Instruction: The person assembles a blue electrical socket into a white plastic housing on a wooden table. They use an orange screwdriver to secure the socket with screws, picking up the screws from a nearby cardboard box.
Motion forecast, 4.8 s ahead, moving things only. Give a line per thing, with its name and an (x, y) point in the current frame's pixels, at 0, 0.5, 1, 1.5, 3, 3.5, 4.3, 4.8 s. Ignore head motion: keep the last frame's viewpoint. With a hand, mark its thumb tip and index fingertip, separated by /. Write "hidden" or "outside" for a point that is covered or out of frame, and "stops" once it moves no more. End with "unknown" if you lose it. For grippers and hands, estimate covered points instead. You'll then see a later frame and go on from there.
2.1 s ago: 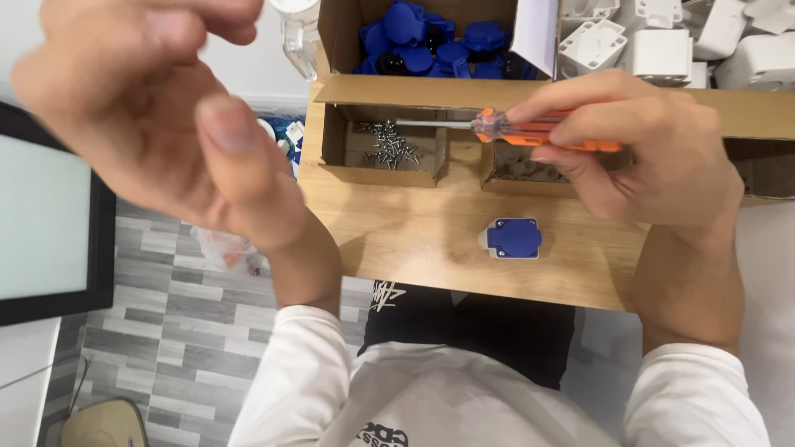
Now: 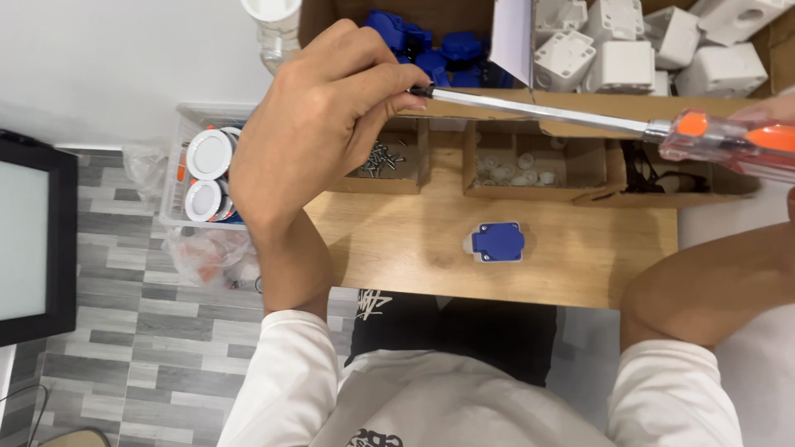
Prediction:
orange-handled screwdriver: (671, 133) (742, 208) (672, 237) (619, 217) (588, 213) (576, 209) (580, 194) (575, 216)
small silver screw: (407, 89) (490, 199) (533, 256) (530, 229) (526, 222) (519, 225) (517, 227) (512, 229)
left hand: (421, 88)/(428, 85) (496, 162)/(471, 165) (462, 259)/(523, 263) (490, 292)/(487, 234) (500, 292)/(512, 232) stops
right hand: (790, 240)/(745, 189) (757, 228)/(760, 238) (756, 268)/(692, 211) (649, 230)/(671, 215) (627, 219)/(601, 169) (565, 229)/(647, 229) (549, 196)/(603, 220) (636, 225)/(594, 185)

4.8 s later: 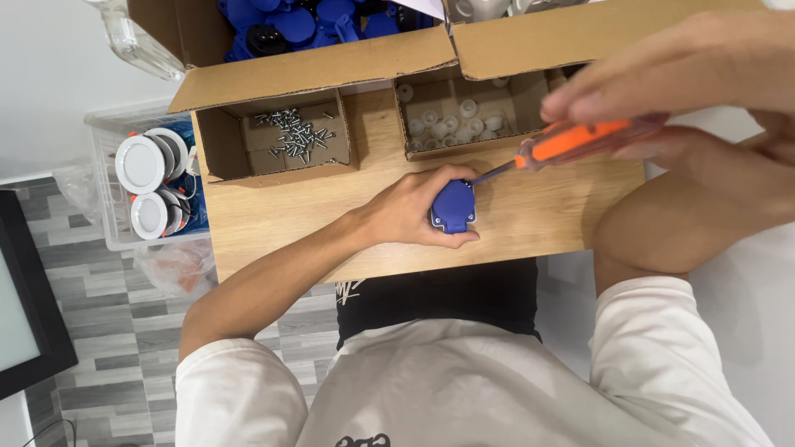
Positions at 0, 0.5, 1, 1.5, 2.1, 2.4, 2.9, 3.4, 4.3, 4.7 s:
orange-handled screwdriver: (537, 154) (530, 142) (527, 164) (535, 157) (529, 157) (530, 153) (533, 148) (520, 165) (515, 158) (508, 146)
right hand: (606, 151)/(553, 112) (508, 161)/(575, 110) (541, 175)/(547, 120) (593, 162)/(544, 125) (518, 153)/(554, 141) (588, 163)/(535, 157) (497, 179)/(565, 126) (586, 157)/(523, 158) (546, 181)/(509, 141) (493, 168)/(516, 118)

